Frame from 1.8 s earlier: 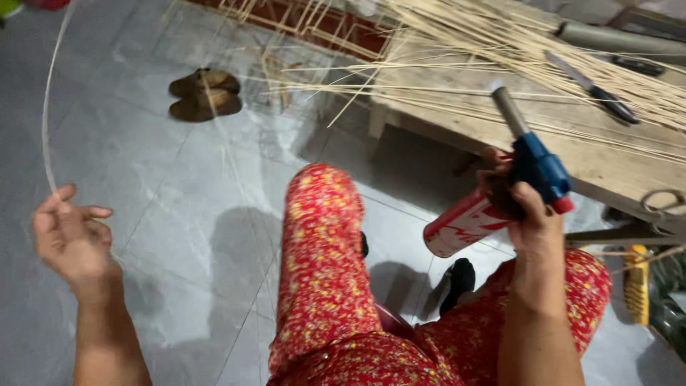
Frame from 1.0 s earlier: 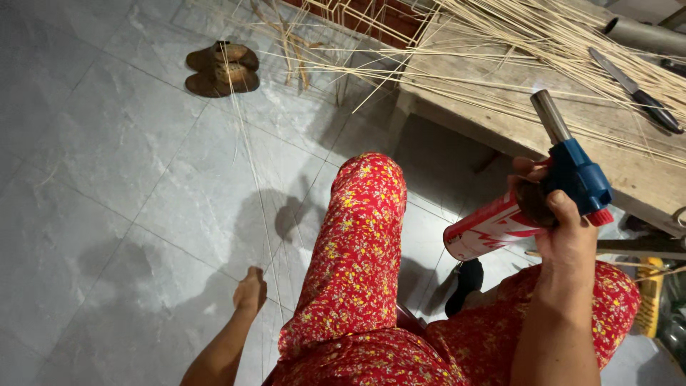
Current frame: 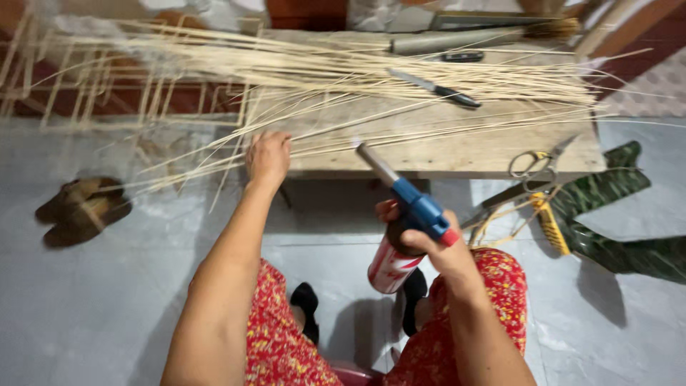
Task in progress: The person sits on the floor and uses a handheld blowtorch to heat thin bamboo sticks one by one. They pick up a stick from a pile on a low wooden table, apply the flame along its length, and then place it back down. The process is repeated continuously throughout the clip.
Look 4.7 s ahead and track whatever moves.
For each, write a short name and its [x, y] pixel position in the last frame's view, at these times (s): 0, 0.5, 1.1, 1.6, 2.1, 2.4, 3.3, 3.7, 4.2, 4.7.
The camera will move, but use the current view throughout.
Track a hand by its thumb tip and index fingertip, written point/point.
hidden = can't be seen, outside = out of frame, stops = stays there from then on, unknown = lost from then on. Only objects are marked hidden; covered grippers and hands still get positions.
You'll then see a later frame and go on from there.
blowtorch with blue head and red canister: [407, 227] [417, 222] [428, 220] [398, 233] [371, 237] [363, 245] [421, 228] [443, 212] [458, 193] [447, 207]
thin bamboo stick: [311, 134] [322, 129] [279, 121] [304, 241] [326, 255] [344, 241] [281, 236] [291, 233] [293, 238] [291, 244]
left hand: [289, 142]/[288, 135] [295, 139]/[292, 135] [255, 136]/[258, 129] [257, 290]/[262, 280] [286, 315]/[283, 292] [322, 276]/[321, 261] [252, 294]/[260, 276] [253, 299]/[261, 279] stops
right hand: [402, 237]/[393, 213] [406, 235]/[400, 213] [421, 232]/[413, 198] [392, 242]/[379, 200] [358, 249]/[349, 227] [348, 264]/[338, 235] [412, 237]/[406, 208] [439, 217]/[435, 183] [453, 191]/[454, 163] [444, 209]/[437, 175]

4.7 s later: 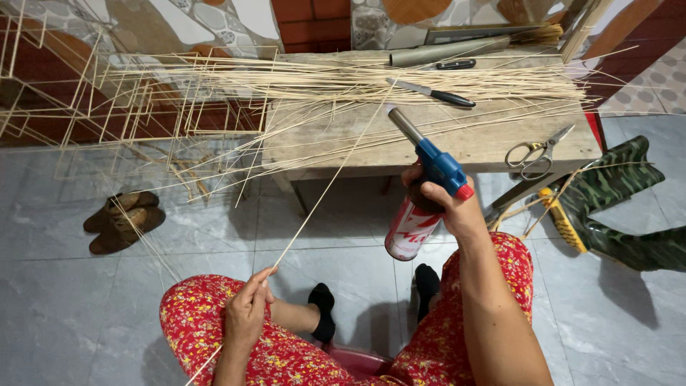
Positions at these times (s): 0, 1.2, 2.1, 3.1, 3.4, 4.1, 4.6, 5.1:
blowtorch with blue head and red canister: [429, 189] [410, 207] [395, 227] [359, 264] [366, 248] [355, 269] [361, 255] [396, 215]
thin bamboo stick: [298, 234] [294, 235] [280, 245] [278, 241] [275, 247] [274, 238] [274, 240] [278, 244]
left hand: [265, 283]/[272, 267] [263, 284]/[270, 269] [263, 277]/[269, 261] [264, 272]/[269, 257] [262, 273]/[269, 260] [261, 268]/[264, 257] stops
right hand: [424, 189]/[420, 161] [402, 213]/[394, 189] [384, 237]/[378, 213] [348, 284]/[342, 271] [355, 261]/[349, 245] [341, 289]/[336, 273] [347, 272]/[342, 259] [389, 220]/[382, 196]

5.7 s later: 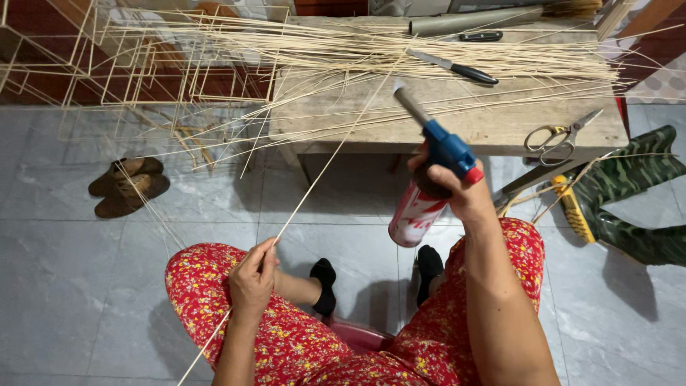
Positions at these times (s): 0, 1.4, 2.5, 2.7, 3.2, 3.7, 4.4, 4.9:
blowtorch with blue head and red canister: [435, 175] [416, 182] [401, 213] [410, 203] [421, 184] [406, 204] [393, 220] [409, 194]
thin bamboo stick: [292, 218] [356, 216] [306, 199] [310, 198] [313, 197] [308, 205] [302, 200] [307, 204]
left hand: [273, 249]/[273, 237] [314, 262]/[318, 246] [288, 231]/[288, 221] [289, 234]/[291, 224] [290, 239]/[292, 228] [288, 234]/[292, 225] [288, 232]/[292, 223] [290, 240]/[294, 230]
right hand: [430, 172]/[428, 145] [412, 178]/[406, 154] [390, 225]/[382, 210] [400, 208]/[392, 188] [415, 183]/[409, 161] [396, 209]/[388, 191] [380, 233]/[372, 219] [401, 195]/[393, 172]

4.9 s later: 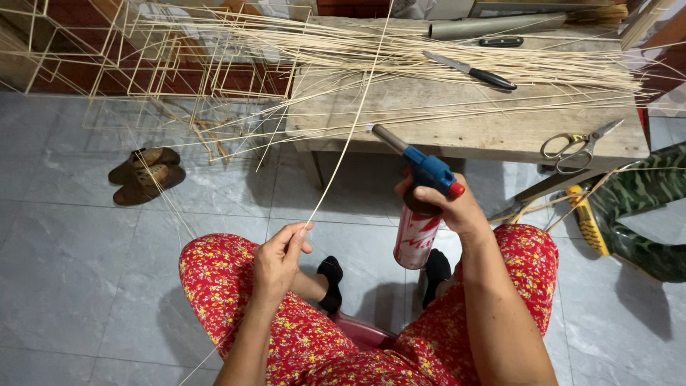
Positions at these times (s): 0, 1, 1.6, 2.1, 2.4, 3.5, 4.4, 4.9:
blowtorch with blue head and red canister: [424, 193] [396, 206] [401, 191] [404, 229] [404, 220] [389, 197] [398, 196] [404, 197]
thin bamboo stick: [322, 198] [363, 198] [329, 214] [315, 194] [314, 195] [347, 212] [330, 220] [332, 218]
left hand: [303, 232]/[308, 224] [349, 217]/[355, 209] [304, 245]/[312, 237] [305, 211]/[310, 204] [304, 214]/[309, 206] [331, 236]/[336, 224] [304, 246]/[312, 241] [309, 242]/[319, 241]
right hand: [417, 193]/[409, 171] [387, 214]/[375, 190] [398, 192]/[387, 164] [393, 245]/[380, 225] [394, 229]/[386, 213] [383, 199]/[376, 175] [389, 206]/[386, 183] [397, 206]/[390, 175]

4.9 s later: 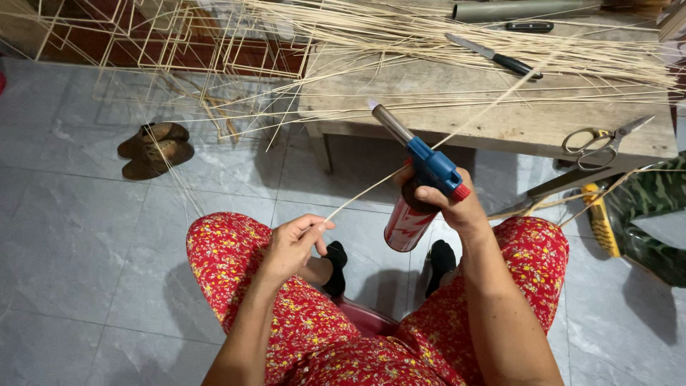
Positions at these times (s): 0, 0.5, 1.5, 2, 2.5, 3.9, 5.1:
blowtorch with blue head and red canister: [423, 186] [424, 192] [422, 190] [406, 217] [414, 192] [410, 192] [428, 200]
thin bamboo stick: [346, 204] [342, 189] [323, 175] [318, 179] [329, 181] [361, 207] [335, 179]
left hand: [322, 227]/[332, 226] [329, 213]/[339, 210] [312, 201]/[315, 192] [310, 202]/[319, 197] [321, 209]/[332, 200] [345, 226]/[353, 224] [325, 205]/[332, 200]
right hand: [417, 194]/[410, 162] [423, 199]/[411, 168] [415, 193]/[410, 170] [393, 227]/[383, 209] [408, 193]/[400, 165] [407, 200]/[393, 172] [424, 203]/[410, 173]

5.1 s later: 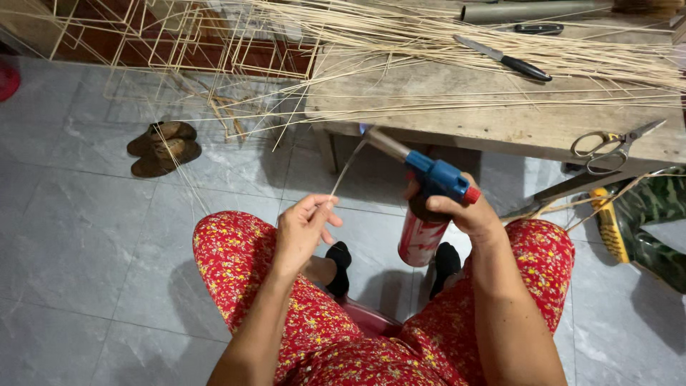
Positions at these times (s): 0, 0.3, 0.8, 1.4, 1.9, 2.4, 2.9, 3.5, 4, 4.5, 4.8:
blowtorch with blue head and red canister: [432, 200] [418, 221] [427, 207] [425, 209] [413, 219] [404, 226] [436, 190] [442, 178] [440, 178] [431, 192] [459, 185]
thin bamboo stick: [340, 179] [333, 171] [332, 170] [334, 173] [326, 176] [329, 169] [331, 172] [363, 197] [371, 196] [327, 160] [148, 200]
left hand: [330, 205]/[336, 200] [321, 194]/[324, 187] [321, 194]/[323, 186] [323, 193]/[324, 188] [314, 195]/[318, 181] [319, 189]/[321, 189] [313, 201]/[319, 194] [279, 251]/[289, 246] [283, 236]/[288, 193] [317, 187]/[325, 174] [158, 228]/[161, 213]
right hand: [428, 204]/[415, 174] [408, 233]/[399, 217] [415, 209]/[409, 196] [411, 210]/[406, 198] [402, 227]/[395, 214] [391, 237]/[385, 223] [433, 188]/[426, 163] [437, 172]/[428, 154] [433, 172]/[430, 153] [432, 199]/[425, 155] [470, 190]/[454, 153]

